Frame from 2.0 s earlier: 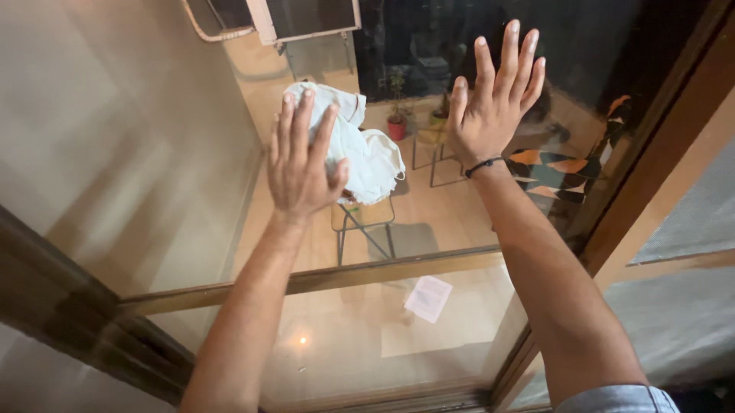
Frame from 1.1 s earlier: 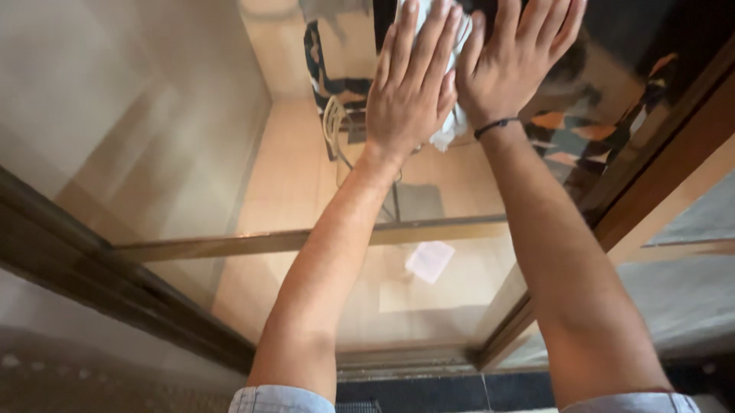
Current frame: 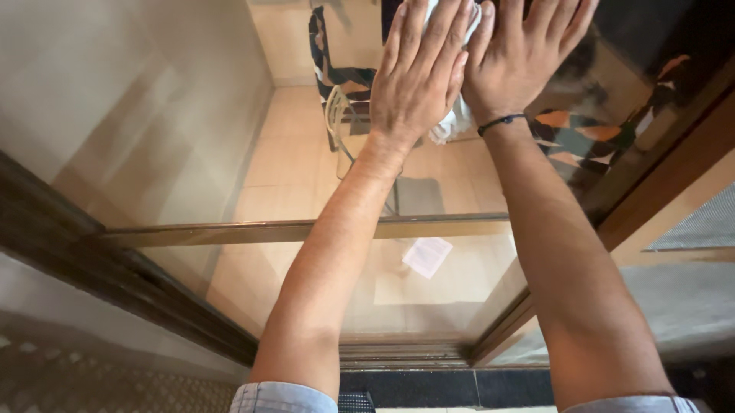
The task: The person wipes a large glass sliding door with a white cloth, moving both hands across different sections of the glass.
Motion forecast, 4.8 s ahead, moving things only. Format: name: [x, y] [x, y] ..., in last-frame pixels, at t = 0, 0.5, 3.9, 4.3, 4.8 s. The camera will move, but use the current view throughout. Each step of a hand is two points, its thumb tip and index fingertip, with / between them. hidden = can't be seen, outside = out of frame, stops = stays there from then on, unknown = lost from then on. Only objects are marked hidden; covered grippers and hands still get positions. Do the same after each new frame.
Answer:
white cloth: [436, 67] [352, 72] [301, 67] [312, 74] [266, 63]
left hand: [462, 51]/outside [361, 48]/[357, 0] [340, 53]/[324, 13] [336, 69]/[344, 18] unknown
right hand: [492, 3]/outside [490, 6]/outside [494, 31]/outside [500, 29]/outside [508, 21]/outside

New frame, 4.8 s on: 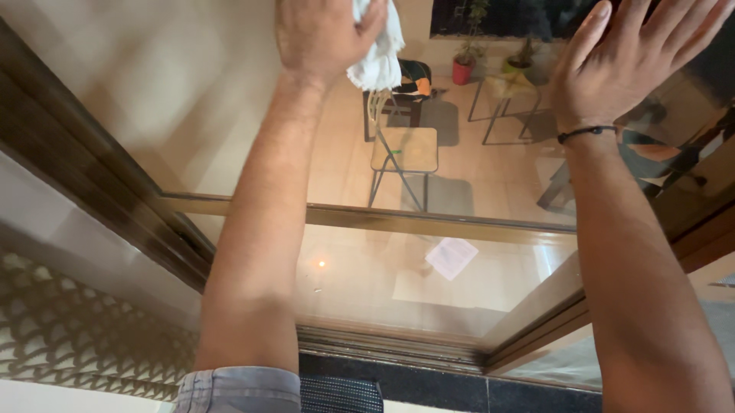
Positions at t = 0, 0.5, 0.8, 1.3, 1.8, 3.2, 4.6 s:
white cloth: [346, 38] [302, 23] [304, 26] [319, 30] [313, 35] [352, 54] [244, 35]
right hand: [607, 17]/outside [628, 11]/outside [650, 21]/outside [664, 26]/outside [443, 17]/outside [389, 19]/outside [390, 20]/outside

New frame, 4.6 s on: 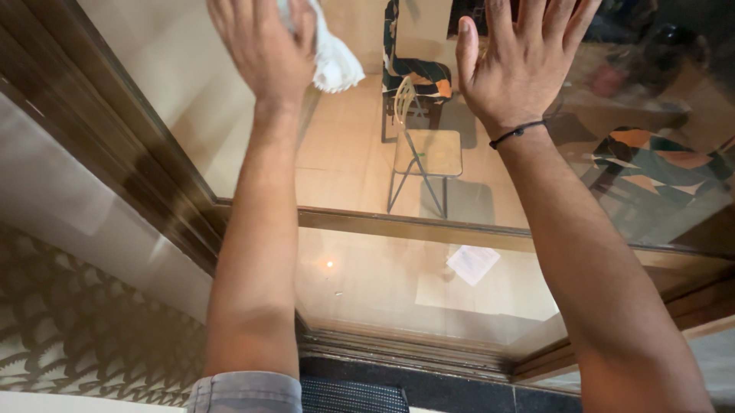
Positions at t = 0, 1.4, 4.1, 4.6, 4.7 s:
white cloth: [312, 40] [391, 58] hidden hidden hidden
left hand: [292, 7]/outside [422, 26]/outside unknown
right hand: [475, 25]/outside [470, 31]/outside [497, 28]/outside [523, 35]/outside [530, 38]/outside

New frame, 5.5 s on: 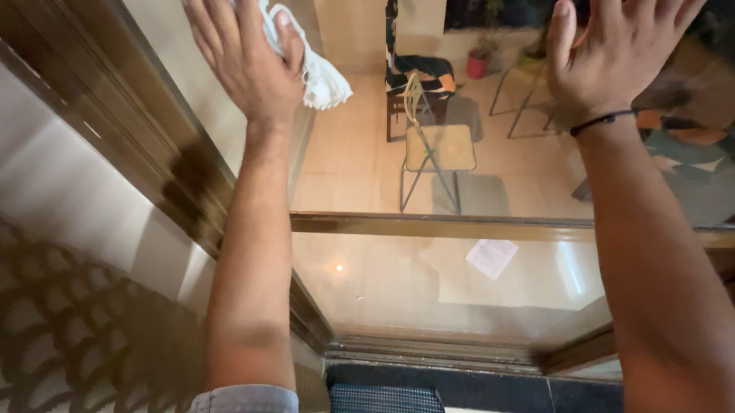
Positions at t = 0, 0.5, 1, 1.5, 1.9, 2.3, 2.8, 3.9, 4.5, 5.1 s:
white cloth: [293, 55] [270, 58] [237, 65] [315, 66] [376, 57] [427, 62] [447, 77] [481, 108] [471, 100] [359, 78]
left hand: [282, 15]/outside [256, 26]/outside [226, 43]/outside [311, 31]/outside [390, 21]/outside [456, 27]/outside [476, 58]/outside [502, 118]/[528, 77] [488, 117]/[519, 77] [370, 63]/[366, 9]
right hand: [583, 18]/outside [586, 25]/outside [580, 29]/[582, 4] [575, 31]/outside [581, 21]/[587, 1] [577, 21]/[585, 4] [578, 22]/outside [577, 21]/outside [586, 25]/[591, 3] [594, 28]/[601, 21]

